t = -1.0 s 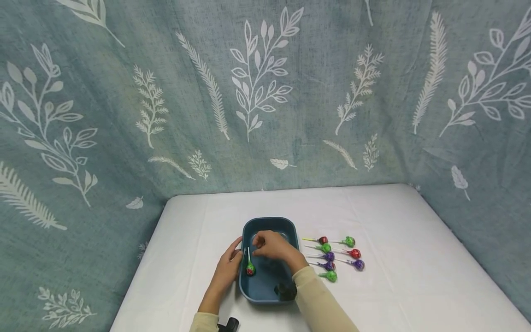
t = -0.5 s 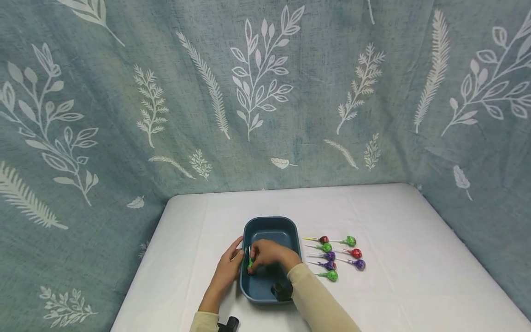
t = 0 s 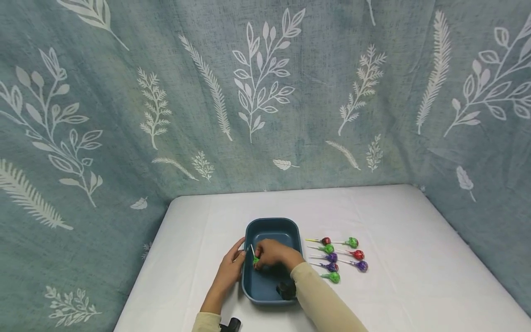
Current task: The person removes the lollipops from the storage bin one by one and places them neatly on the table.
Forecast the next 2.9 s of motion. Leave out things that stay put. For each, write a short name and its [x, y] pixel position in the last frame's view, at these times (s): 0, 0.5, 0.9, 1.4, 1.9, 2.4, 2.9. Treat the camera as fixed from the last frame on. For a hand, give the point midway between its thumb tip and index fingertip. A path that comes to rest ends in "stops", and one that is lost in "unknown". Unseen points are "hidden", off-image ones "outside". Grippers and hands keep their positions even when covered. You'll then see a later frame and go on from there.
green and red lollipop: [256, 261] [260, 254] [263, 248] [270, 237] [302, 235] [338, 245] [359, 264]
right hand: [263, 260] [268, 253] [272, 247] [278, 236] [308, 231] [344, 241] [363, 258]

